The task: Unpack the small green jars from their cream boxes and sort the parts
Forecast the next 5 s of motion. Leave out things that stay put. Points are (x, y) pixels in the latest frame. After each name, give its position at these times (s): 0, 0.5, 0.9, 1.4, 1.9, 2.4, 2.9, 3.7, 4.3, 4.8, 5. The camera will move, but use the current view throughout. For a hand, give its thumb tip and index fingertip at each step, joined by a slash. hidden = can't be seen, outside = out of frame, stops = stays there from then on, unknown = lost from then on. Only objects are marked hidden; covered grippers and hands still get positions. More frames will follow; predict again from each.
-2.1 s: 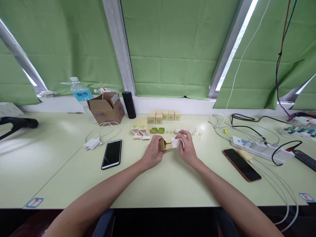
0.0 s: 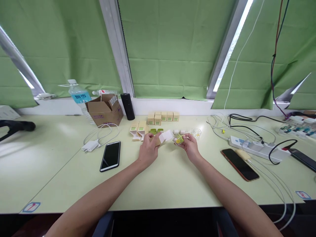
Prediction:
cream box with green label: (157, 140) (159, 135) (166, 142) (171, 140) (169, 139) (169, 140) (170, 140) (169, 141) (169, 144) (141, 136) (140, 143)
small green jar: (179, 140) (172, 147) hidden hidden hidden (173, 148) stops
left hand: (155, 146)/(160, 133) (154, 134)/(156, 133) (161, 139)/(164, 136) (164, 146)/(162, 132) (166, 149)/(164, 135) (165, 154)/(166, 136) (168, 148)/(168, 137) (170, 152)/(167, 137) (166, 144)/(164, 145) (139, 136)/(135, 133) (138, 143)/(134, 137)
right hand: (182, 134)/(184, 137) (174, 143)/(173, 143) (171, 143)/(169, 143) (175, 141)/(173, 138) (172, 144)/(171, 137) (171, 145)/(171, 139) (174, 142)/(174, 138) (173, 142)/(172, 138) (170, 146)/(172, 142) (180, 136)/(179, 137) (179, 137)/(178, 138)

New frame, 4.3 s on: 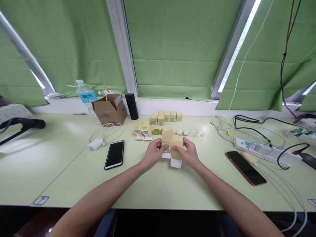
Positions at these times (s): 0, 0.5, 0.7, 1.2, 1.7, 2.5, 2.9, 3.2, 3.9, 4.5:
cream box with green label: (172, 145) (144, 136) (144, 142) stops
small green jar: (177, 149) (177, 149) (177, 149) (177, 149) (177, 149) (177, 147) (174, 144) (173, 144) (170, 144) (170, 145)
clear plastic jar cover: hidden hidden hidden hidden hidden hidden (175, 150) (176, 149) (196, 137) (195, 139)
left hand: (169, 144)/(167, 145) (142, 136)/(138, 133) (141, 142)/(137, 136) (142, 143)/(139, 138) (154, 141)/(155, 135) (175, 145)/(177, 145) (171, 141)/(172, 143) (169, 138)/(169, 140) (169, 138)/(167, 142) (169, 139)/(167, 142)
right hand: (173, 146)/(175, 143) (183, 137)/(182, 137) (182, 138)/(181, 138) (181, 139)/(180, 139) (182, 139)/(181, 138) (174, 154)/(174, 146) (172, 151)/(173, 143) (174, 151)/(174, 141) (196, 141)/(194, 135) (197, 141)/(195, 135)

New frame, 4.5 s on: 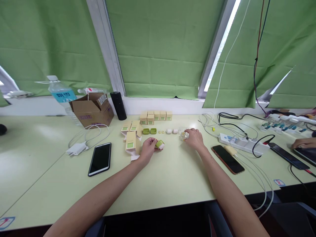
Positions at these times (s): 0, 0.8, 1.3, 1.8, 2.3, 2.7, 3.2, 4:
pale pink jar insert: (161, 147) (161, 149) (163, 144) (163, 144) (163, 143) (163, 143) (162, 144) (177, 132)
left hand: (159, 138)/(157, 142) (159, 142)/(157, 145) (159, 139)/(163, 139) (163, 141)/(165, 139) (161, 141)/(165, 144) (161, 140)/(166, 145) (162, 141)/(165, 146) (164, 149)/(164, 141)
right hand: (187, 138)/(184, 132) (164, 151)/(158, 144) (164, 148)/(161, 140) (163, 147)/(160, 139) (164, 146)/(160, 141) (164, 146)/(161, 142) (164, 146)/(161, 143) (178, 134)/(176, 130)

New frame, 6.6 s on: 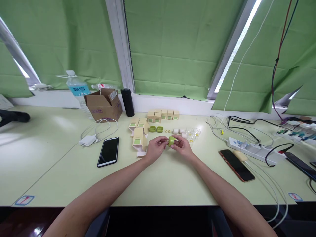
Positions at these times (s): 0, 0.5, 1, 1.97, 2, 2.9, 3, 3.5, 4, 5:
left hand: (168, 142)/(168, 141) (167, 142)/(168, 144) (167, 144)/(167, 145) (170, 147)/(170, 137) (170, 147)/(171, 137) (172, 149)/(174, 139) (172, 150)/(174, 140) (171, 150)/(173, 141) (168, 150)/(169, 142) (168, 147)/(169, 150)
right hand: (170, 146)/(170, 138) (170, 147)/(169, 140) (169, 148)/(168, 141) (172, 146)/(170, 139) (172, 146)/(170, 140) (173, 143)/(170, 144) (174, 143)/(170, 144) (174, 143)/(171, 145) (175, 136)/(174, 137) (179, 139)/(177, 140)

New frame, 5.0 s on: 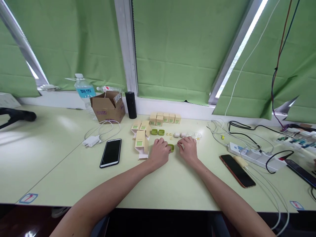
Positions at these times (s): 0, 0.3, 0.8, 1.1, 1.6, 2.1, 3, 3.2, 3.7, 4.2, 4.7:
small green jar: (171, 148) (165, 139) (164, 138) stops
cream box with green label: (159, 121) (159, 121) (159, 121) (159, 121) (159, 121) (160, 122) (167, 152) stops
left hand: (170, 150)/(171, 153) (162, 141)/(163, 147) (159, 141)/(161, 145) (159, 142)/(161, 146) (155, 121)/(159, 118) (157, 124)/(161, 119) (170, 161)/(165, 142) (167, 160)/(167, 146) (167, 157)/(166, 148) (163, 156)/(168, 148) (160, 157)/(169, 148)
right hand: (180, 142)/(178, 144) (176, 147)/(174, 148) (175, 149)/(173, 150) (175, 149)/(173, 150) (175, 150)/(173, 151) (175, 150)/(172, 151) (179, 145)/(177, 146) (179, 148)/(177, 148) (171, 152)/(171, 144) (171, 156)/(169, 143) (172, 157)/(169, 142)

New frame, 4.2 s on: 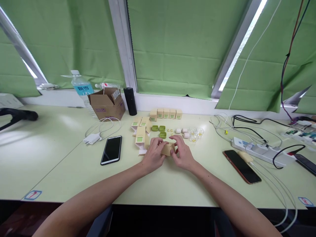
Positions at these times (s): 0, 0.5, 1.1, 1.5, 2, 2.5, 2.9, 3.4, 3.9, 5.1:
cream box with green label: (167, 149) (168, 149) (167, 149) (168, 149) (169, 150) (167, 146) (168, 145) (167, 144) (165, 146) (159, 136)
left hand: (163, 153)/(169, 144) (161, 153)/(170, 144) (161, 152)/(169, 144) (161, 153)/(169, 145) (161, 153)/(169, 146) (164, 151)/(166, 142) (164, 149)/(167, 143) (164, 150)/(168, 137) (164, 151)/(169, 137) (158, 135)/(155, 128)
right hand: (172, 153)/(169, 139) (173, 153)/(169, 138) (173, 150)/(172, 137) (173, 153)/(171, 137) (172, 155)/(170, 137) (177, 144)/(180, 133) (178, 138)/(182, 132) (178, 146)/(170, 144) (171, 149)/(173, 149) (174, 142)/(175, 144)

